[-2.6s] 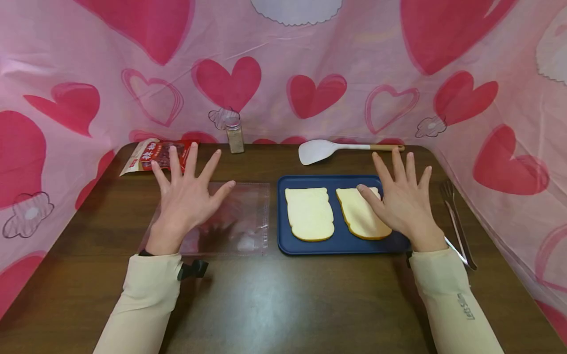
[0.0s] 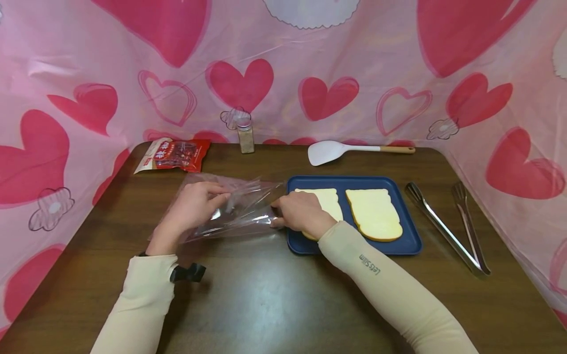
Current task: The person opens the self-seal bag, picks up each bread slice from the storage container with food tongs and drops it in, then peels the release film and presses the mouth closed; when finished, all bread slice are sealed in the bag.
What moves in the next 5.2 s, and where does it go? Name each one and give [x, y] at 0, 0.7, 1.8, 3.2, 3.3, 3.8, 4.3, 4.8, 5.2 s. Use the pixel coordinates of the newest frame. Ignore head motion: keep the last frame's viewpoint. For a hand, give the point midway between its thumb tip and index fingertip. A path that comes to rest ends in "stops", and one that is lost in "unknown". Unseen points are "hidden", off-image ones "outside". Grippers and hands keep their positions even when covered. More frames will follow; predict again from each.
left hand: [228, 197] [227, 195] [229, 198] [229, 201] [228, 203] [222, 207] stops
right hand: [271, 219] [269, 217] [263, 214] [265, 213] [266, 213] [266, 213] [265, 214] [265, 213] [278, 208]

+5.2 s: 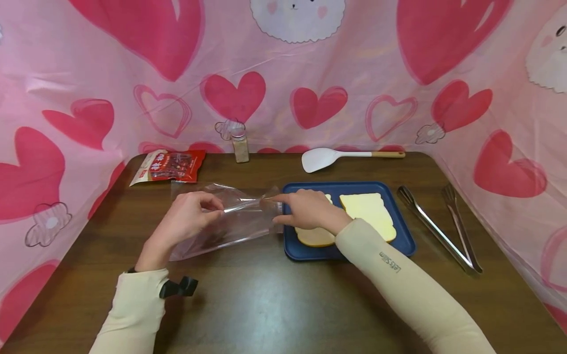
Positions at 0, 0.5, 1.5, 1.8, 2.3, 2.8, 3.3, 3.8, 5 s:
metal food tongs: [449, 229] [449, 229] [448, 225] [450, 221] [422, 225] [356, 261] [347, 260] [347, 258] [349, 254]
right hand: [273, 213] [396, 201] [456, 237] [463, 231] [424, 231] [360, 267] [352, 266] [352, 264] [355, 268]

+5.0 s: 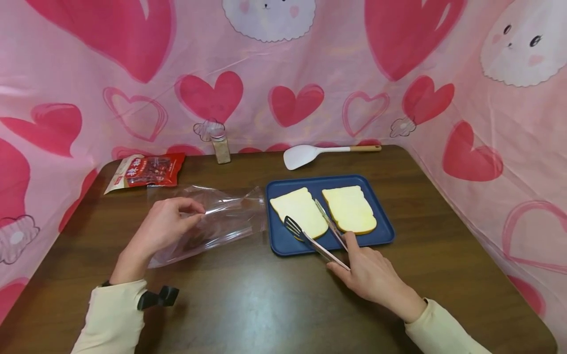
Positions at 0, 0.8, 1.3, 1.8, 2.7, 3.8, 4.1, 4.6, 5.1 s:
metal food tongs: [331, 245] [332, 248] [335, 249] [333, 249] [337, 240] [318, 209] [314, 210] [310, 212] [308, 210]
white bread slice: [299, 213] [302, 215] [301, 215] [296, 212] [295, 207] [268, 213] [262, 217] [259, 223] [257, 215]
right hand: [338, 258] [342, 262] [345, 268] [343, 268] [351, 257] [335, 215] [327, 212] [325, 213] [323, 212]

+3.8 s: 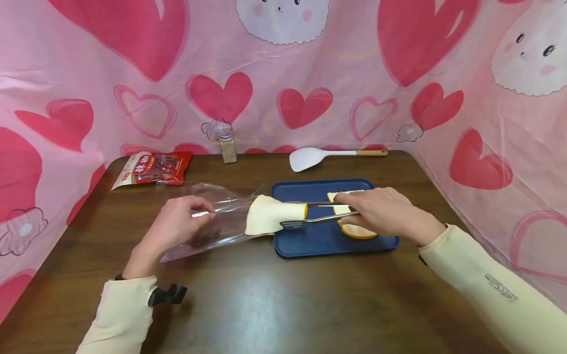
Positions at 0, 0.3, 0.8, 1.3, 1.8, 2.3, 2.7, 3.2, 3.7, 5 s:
clear self-seal plastic bag: [214, 218] [216, 218] [214, 220] [212, 220] [213, 219] [213, 220] [210, 222] [210, 224] [210, 226] [203, 237]
metal food tongs: [325, 211] [320, 213] [316, 214] [315, 212] [322, 213] [319, 216] [319, 217] [318, 218] [312, 216] [308, 218]
white bread slice: [274, 214] [268, 218] [265, 223] [263, 215] [272, 216] [268, 225] [268, 228] [267, 229] [263, 220] [257, 216]
left hand: [211, 217] [211, 218] [211, 218] [211, 217] [211, 218] [214, 218] [236, 215] [241, 214] [244, 214] [234, 214]
right hand: [341, 218] [334, 215] [331, 216] [329, 215] [338, 216] [335, 216] [334, 219] [333, 220] [327, 220] [322, 224]

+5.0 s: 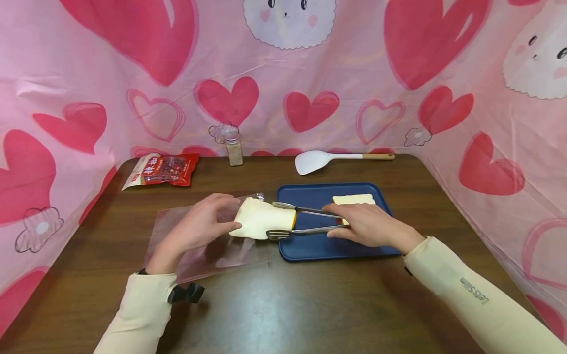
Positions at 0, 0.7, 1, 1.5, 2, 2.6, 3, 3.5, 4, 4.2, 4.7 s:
left hand: [239, 215] [223, 230] [218, 237] [216, 231] [214, 225] [212, 217] [209, 216] [207, 216] [208, 213] [211, 212] [212, 217]

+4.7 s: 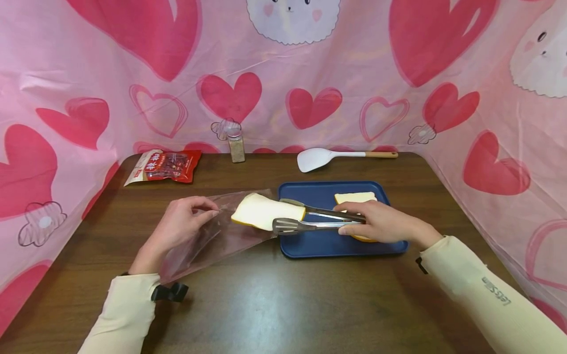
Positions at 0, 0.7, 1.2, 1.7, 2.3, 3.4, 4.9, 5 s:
metal food tongs: [320, 218] [317, 222] [304, 222] [290, 223] [286, 225] [272, 228] [270, 223] [269, 223]
white bread slice: [267, 212] [264, 224] [251, 228] [237, 229] [232, 233] [219, 235] [220, 227] [220, 226]
left hand: [214, 214] [218, 212] [225, 215] [221, 212] [220, 210] [220, 209] [219, 202] [219, 201]
right hand: [337, 225] [334, 228] [319, 226] [301, 227] [299, 229] [283, 231] [281, 227] [280, 227]

